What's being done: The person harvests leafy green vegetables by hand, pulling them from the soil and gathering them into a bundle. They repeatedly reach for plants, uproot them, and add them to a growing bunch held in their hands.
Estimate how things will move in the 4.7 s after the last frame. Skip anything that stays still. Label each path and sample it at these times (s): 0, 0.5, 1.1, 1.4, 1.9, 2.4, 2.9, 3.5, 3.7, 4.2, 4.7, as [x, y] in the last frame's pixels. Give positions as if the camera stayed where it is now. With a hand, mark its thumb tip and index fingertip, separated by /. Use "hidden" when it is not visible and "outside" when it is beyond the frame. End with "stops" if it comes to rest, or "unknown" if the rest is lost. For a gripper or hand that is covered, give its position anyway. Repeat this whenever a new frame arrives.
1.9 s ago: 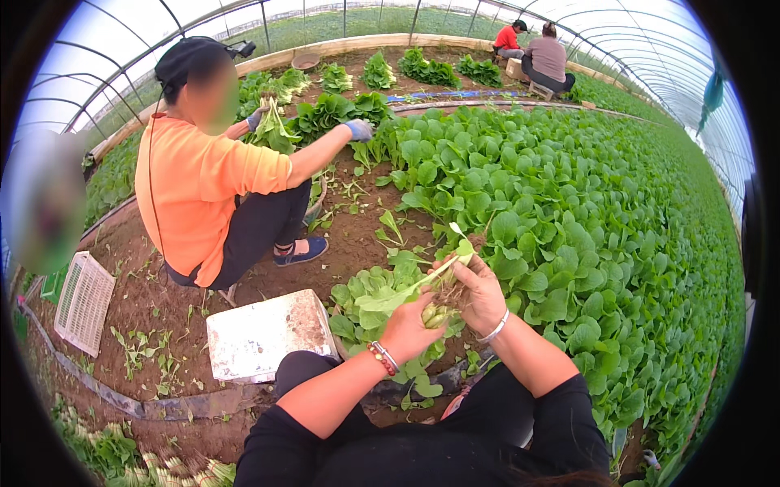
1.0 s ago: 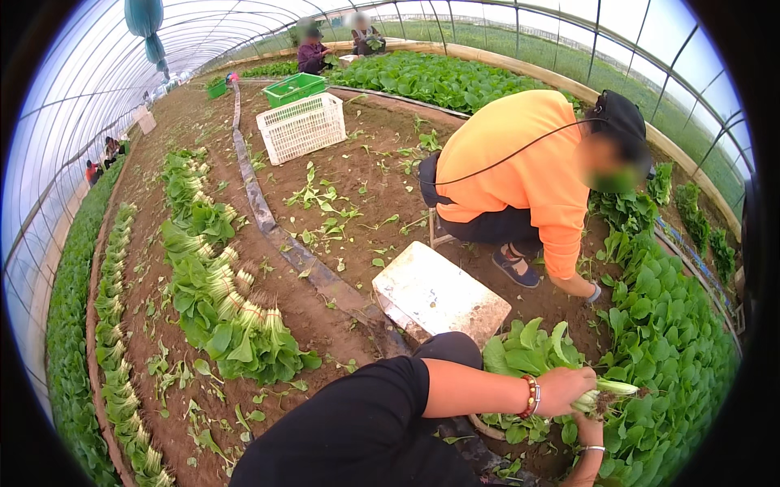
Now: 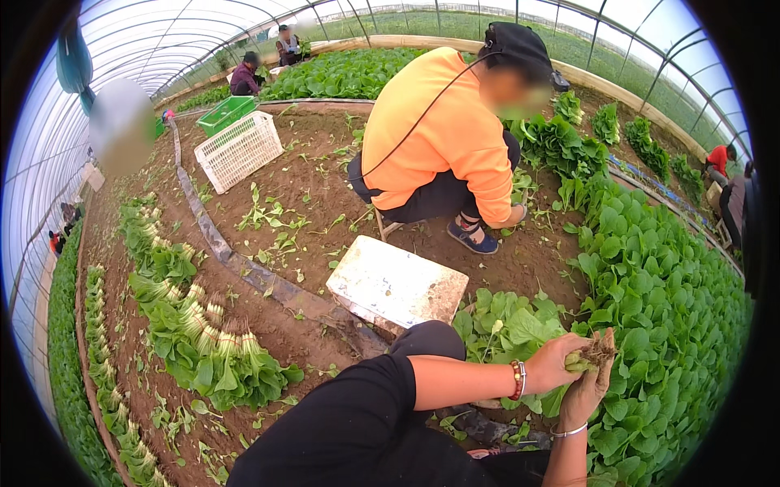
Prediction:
bunch of leafy greens with roots: [568, 358] [550, 363] [545, 360] [525, 357] [494, 358] [540, 367] [541, 379] [542, 376] [547, 377] [533, 358] [544, 353]
leafy green plant: hidden hidden hidden hidden hidden [584, 433] [619, 379] [605, 354] [587, 359] [583, 326] [605, 356]
left hand: [578, 374]/[593, 343] [560, 373]/[570, 361] [535, 362]/[552, 331] [515, 354]/[527, 328] [483, 351]/[482, 346] [531, 371]/[546, 346] [550, 378]/[565, 363] [550, 382]/[565, 360] [541, 382]/[559, 362] [541, 360]/[550, 341] [552, 352]/[561, 332]
right hand: [599, 364]/[611, 338] [567, 365]/[578, 340] [551, 425]/[552, 424] [581, 433]/[585, 432] [553, 447]/[557, 445] [559, 417]/[560, 415] [642, 383]/[642, 372] [609, 372]/[615, 333] [633, 350]/[630, 342] [550, 370]/[574, 341] [621, 346]/[625, 331]

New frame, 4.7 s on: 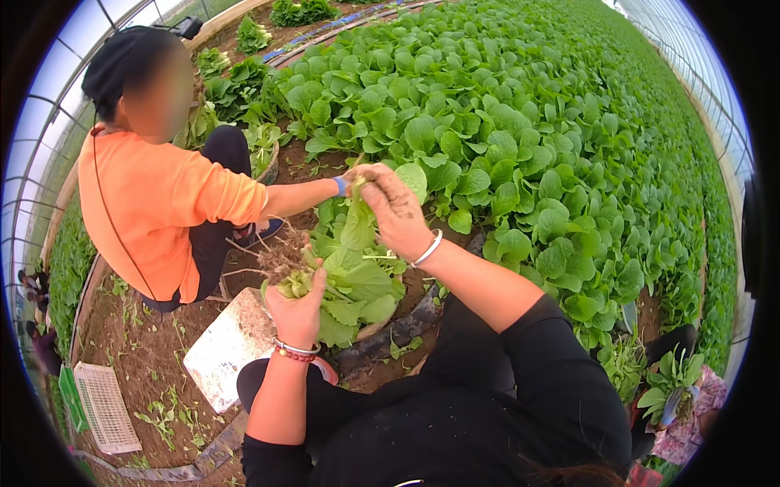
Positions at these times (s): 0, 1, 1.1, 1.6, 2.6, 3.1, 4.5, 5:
bunch of leafy greens with roots: [323, 282] [320, 268] [333, 282] [316, 299] [327, 266] [340, 283] [361, 305] [356, 302]
small clump of leafy greens: hidden hidden hidden hidden [457, 236] [447, 226] [351, 223] [357, 228]
left hand: [326, 272]/[312, 252] [354, 288]/[350, 253] [378, 308]/[373, 270] [316, 304]/[321, 307] [340, 287]/[335, 278] [355, 304]/[342, 266] [372, 298]/[366, 262] [366, 292]/[353, 264]
right hand: [362, 193]/[349, 180] [373, 199]/[363, 190] [383, 219]/[377, 215] [386, 231]/[387, 228] [412, 229]/[417, 222] [408, 230]/[409, 226] [351, 206]/[336, 202] [399, 143]/[389, 151]

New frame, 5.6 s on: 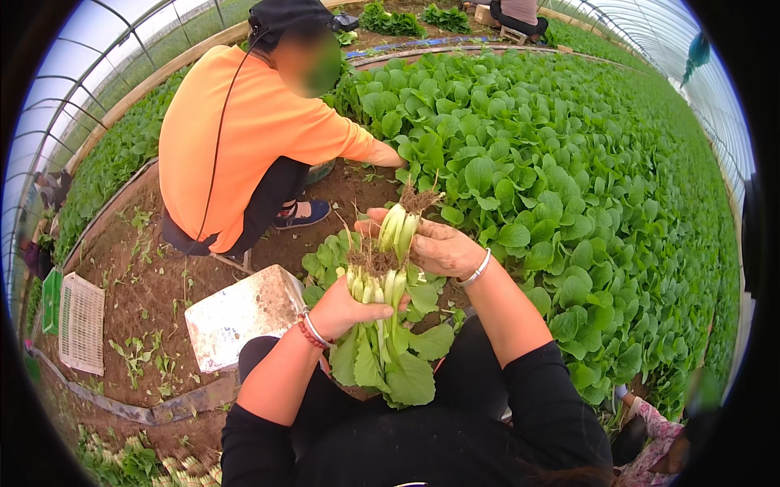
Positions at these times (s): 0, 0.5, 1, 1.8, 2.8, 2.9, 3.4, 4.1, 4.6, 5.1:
bunch of leafy greens with roots: [383, 319] [359, 268] [384, 264] [336, 280] [351, 262] [352, 258] [361, 264] [392, 301] [391, 316] [404, 307]
small clump of leafy greens: [397, 231] [356, 230] hidden hidden hidden hidden hidden hidden hidden hidden
small clump of leafy greens: hidden hidden hidden hidden hidden hidden hidden [472, 206] [430, 223] [423, 231]
left hand: [393, 311]/[398, 281] [353, 249]/[341, 232] [384, 253]/[349, 214] [311, 291]/[285, 258] [376, 266]/[342, 207] [382, 260]/[347, 205] [388, 264]/[354, 207] [416, 290]/[392, 221] [410, 303]/[399, 259] [429, 304]/[417, 250]
right hand: [420, 234]/[379, 213] [353, 252]/[369, 203] [403, 244]/[362, 216] [447, 260]/[451, 251] [461, 254]/[460, 247] [459, 253]/[458, 246] [462, 256]/[459, 246] [480, 175]/[479, 165] [423, 202]/[424, 184] [433, 217]/[432, 201]

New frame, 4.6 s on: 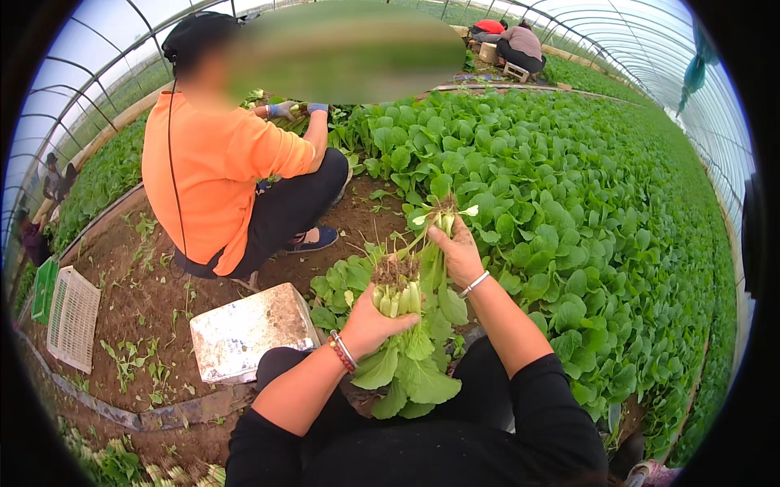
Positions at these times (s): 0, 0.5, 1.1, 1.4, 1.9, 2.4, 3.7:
bunch of leafy greens with roots: [402, 331] [412, 325] [409, 325] [402, 340] [397, 338] [389, 292] [392, 277]
small clump of leafy greens: [439, 250] [434, 255] [451, 261] [450, 274] [408, 256] [417, 249] hidden
left hand: [421, 319]/[411, 280] [436, 322]/[425, 274] [434, 322]/[424, 283] [426, 337]/[417, 294] [410, 336]/[414, 301] [390, 284]/[381, 255] [385, 264]/[369, 238]
right hand: [433, 230]/[434, 215] [443, 243]/[442, 229] [475, 220]/[470, 214] [505, 202]/[500, 192] [434, 263]/[390, 235] [408, 256]/[416, 224] [416, 271]/[385, 243]

